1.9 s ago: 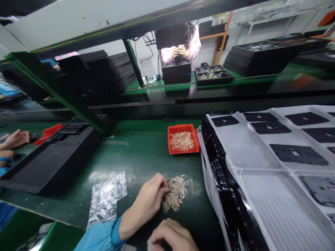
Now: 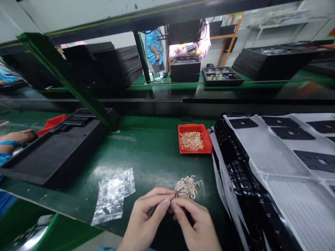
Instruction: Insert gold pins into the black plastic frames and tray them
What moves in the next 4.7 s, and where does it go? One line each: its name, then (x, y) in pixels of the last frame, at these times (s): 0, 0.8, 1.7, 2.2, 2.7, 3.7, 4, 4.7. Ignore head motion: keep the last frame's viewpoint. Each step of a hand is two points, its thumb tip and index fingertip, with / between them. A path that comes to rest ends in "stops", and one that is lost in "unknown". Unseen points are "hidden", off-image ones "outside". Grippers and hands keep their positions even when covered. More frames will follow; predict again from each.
black plastic frame: (243, 123) (243, 123) (243, 123) (240, 119) (176, 163) (164, 201) (164, 202) (169, 203)
gold pin: (171, 202) (163, 189) hidden hidden hidden hidden hidden hidden
thin dark strip: (177, 192) (93, 179) (187, 216) hidden hidden hidden hidden hidden
left hand: (169, 200)/(179, 198) (70, 173)/(99, 163) (171, 170)/(179, 148) (242, 116)/(237, 108) (180, 163)/(173, 157) (164, 206)/(169, 197) (167, 208)/(171, 198) (167, 194)/(173, 195)
right hand: (174, 205)/(167, 212) (170, 194)/(164, 201) (203, 212)/(184, 212) unknown

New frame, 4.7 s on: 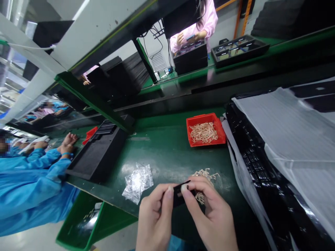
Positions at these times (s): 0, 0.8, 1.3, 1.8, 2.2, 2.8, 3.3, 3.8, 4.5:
black plastic frame: (178, 194) (173, 201) (171, 208) (172, 220) (175, 230) (187, 243) (193, 234) (204, 230) (199, 238)
left hand: (173, 186)/(181, 187) (168, 187)/(170, 199) (166, 189)/(165, 208) (161, 206)/(173, 218) (168, 243)/(177, 232) outside outside outside/(209, 236) outside
right hand: (186, 190)/(186, 190) (184, 200)/(184, 212) (185, 205)/(187, 217) (188, 205)/(179, 210) (188, 225)/(183, 228) outside/(205, 249) (211, 225)/(199, 249) (216, 220)/(208, 239) (223, 250)/(211, 245)

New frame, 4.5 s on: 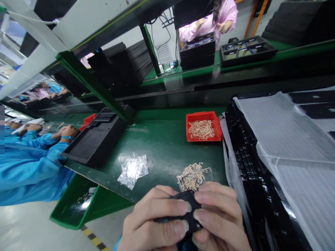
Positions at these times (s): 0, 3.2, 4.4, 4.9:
thin dark strip: hidden hidden (188, 158) (181, 159)
left hand: (182, 245)/(186, 232) (195, 153)/(193, 152) (187, 164)/(186, 163) (177, 160)/(178, 168)
right hand: (207, 223)/(197, 221) (135, 207)/(135, 195) (175, 180)/(177, 183) (188, 174)/(180, 178)

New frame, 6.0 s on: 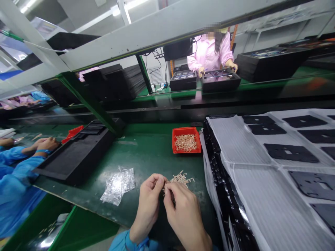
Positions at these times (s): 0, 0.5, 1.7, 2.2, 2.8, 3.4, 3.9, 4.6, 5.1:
black plastic frame: outside outside outside outside (159, 186) (161, 198) (158, 196) (163, 190) (162, 188)
gold pin: (165, 185) (171, 172) hidden hidden hidden hidden hidden hidden hidden
thin dark strip: hidden (139, 168) hidden hidden (157, 212) hidden hidden hidden hidden
left hand: (165, 175)/(165, 183) (131, 164)/(136, 164) (272, 218)/(263, 206) unknown
right hand: (172, 189)/(165, 197) (176, 183)/(167, 187) outside unknown

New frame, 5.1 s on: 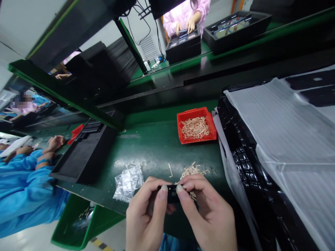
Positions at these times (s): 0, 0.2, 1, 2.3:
black plastic frame: (172, 193) (172, 195) (166, 193) (161, 203)
left hand: (165, 184)/(173, 191) (163, 186)/(173, 191) (153, 181)/(162, 194) (159, 181)/(157, 194)
right hand: (182, 190)/(184, 196) (181, 191)/(183, 197) (177, 194)/(174, 194) (173, 201)/(171, 209)

